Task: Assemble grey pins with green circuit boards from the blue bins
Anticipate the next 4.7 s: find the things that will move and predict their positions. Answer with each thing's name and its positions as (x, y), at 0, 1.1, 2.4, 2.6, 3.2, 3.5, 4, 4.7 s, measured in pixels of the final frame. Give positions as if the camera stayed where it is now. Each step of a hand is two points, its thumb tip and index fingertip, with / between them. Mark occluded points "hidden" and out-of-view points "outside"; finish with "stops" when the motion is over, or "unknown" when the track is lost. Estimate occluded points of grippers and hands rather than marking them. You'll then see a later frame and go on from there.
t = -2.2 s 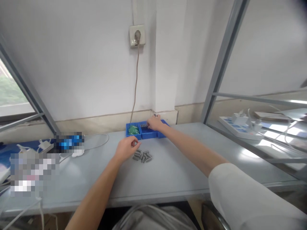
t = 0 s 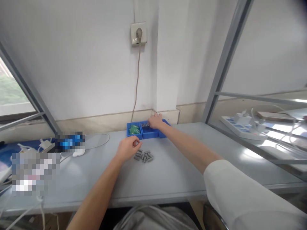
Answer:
left hand: (141, 143)/(139, 144) (137, 147)/(139, 148) (141, 143)/(141, 141) (140, 142)/(140, 140) (141, 141)/(141, 138) (139, 141)/(139, 139) (139, 139)/(138, 137) (136, 140)/(137, 138)
right hand: (151, 125)/(150, 124) (145, 151)/(146, 151) (139, 139)/(138, 139) (139, 136)/(140, 139) (141, 137)/(141, 139) (140, 138)/(143, 139) (140, 137)/(143, 135) (139, 140)/(141, 138)

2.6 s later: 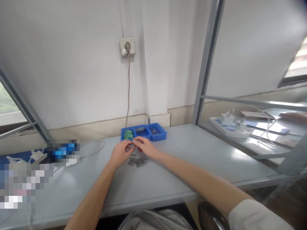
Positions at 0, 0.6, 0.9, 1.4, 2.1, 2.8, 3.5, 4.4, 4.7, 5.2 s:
small grey cylindrical pin: (132, 143) (133, 143) (132, 144) (133, 140) (132, 142) (131, 143) (137, 133) (145, 130) hidden hidden
right hand: (132, 141)/(133, 144) (133, 142)/(134, 144) (133, 143)/(136, 144) (133, 142)/(136, 140) (132, 145)/(134, 143) (132, 144)/(133, 144) (138, 134)/(136, 133) (145, 132)/(146, 129) (146, 132)/(145, 129) (147, 130)/(146, 127)

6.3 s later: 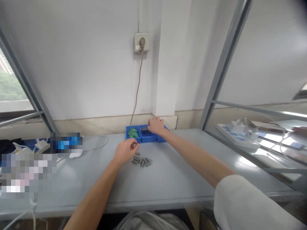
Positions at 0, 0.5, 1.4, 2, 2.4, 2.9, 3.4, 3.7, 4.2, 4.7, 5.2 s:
left hand: (137, 145)/(137, 147) (133, 150)/(136, 150) (137, 150)/(139, 147) (138, 148)/(138, 147) stops
right hand: (150, 126)/(150, 125) (138, 154)/(135, 154) (140, 148)/(138, 146) (139, 146)/(138, 144) (138, 145)/(136, 147) (140, 144)/(140, 148) (140, 143)/(139, 149) (138, 145)/(137, 150) (138, 145)/(138, 151) (139, 144)/(140, 149) (139, 145)/(138, 150)

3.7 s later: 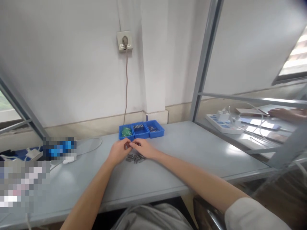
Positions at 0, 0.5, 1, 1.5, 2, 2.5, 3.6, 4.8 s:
small grey cylindrical pin: (130, 143) (130, 143) (130, 143) (130, 143) (129, 143) (130, 144) (136, 128) (135, 128)
right hand: (130, 144)/(130, 148) (131, 144)/(131, 149) (131, 143)/(133, 147) (131, 143)/(131, 149) (130, 145)/(132, 145) (130, 144)/(133, 144) (138, 128)/(136, 127) (137, 129)/(135, 130)

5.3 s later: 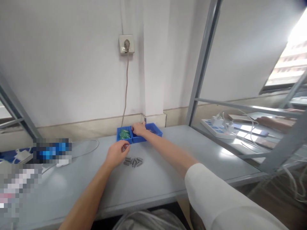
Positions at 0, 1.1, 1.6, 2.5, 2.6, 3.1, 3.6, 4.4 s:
left hand: (129, 146)/(129, 145) (125, 152)/(130, 152) (126, 151)/(130, 154) (127, 156)/(129, 155) (128, 156)/(130, 155) (129, 149)/(130, 149) (128, 145)/(127, 145) (128, 147)/(128, 150)
right hand: (135, 131)/(133, 132) (128, 166)/(128, 159) (127, 163)/(129, 158) (131, 157)/(126, 156) (132, 156)/(126, 155) (132, 149)/(128, 146) (131, 149)/(131, 146) (129, 150)/(133, 147)

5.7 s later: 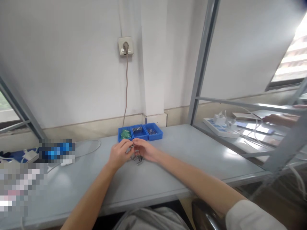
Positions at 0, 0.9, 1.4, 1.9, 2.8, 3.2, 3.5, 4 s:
small grey cylindrical pin: (132, 145) (133, 141) (133, 140) (135, 129) (135, 130) hidden hidden hidden
left hand: (131, 146)/(133, 145) (132, 145)/(133, 144) (131, 145)/(132, 143) (129, 145)/(130, 143) (130, 148)/(132, 146) (130, 148)/(132, 146) (130, 148)/(131, 147) (128, 160)/(130, 157)
right hand: (133, 143)/(135, 145) (133, 139)/(133, 143) (133, 140)/(136, 140) (136, 130)/(135, 130) (138, 131)/(136, 132) (138, 131)/(135, 132) (138, 130)/(135, 131) (136, 151)/(136, 151)

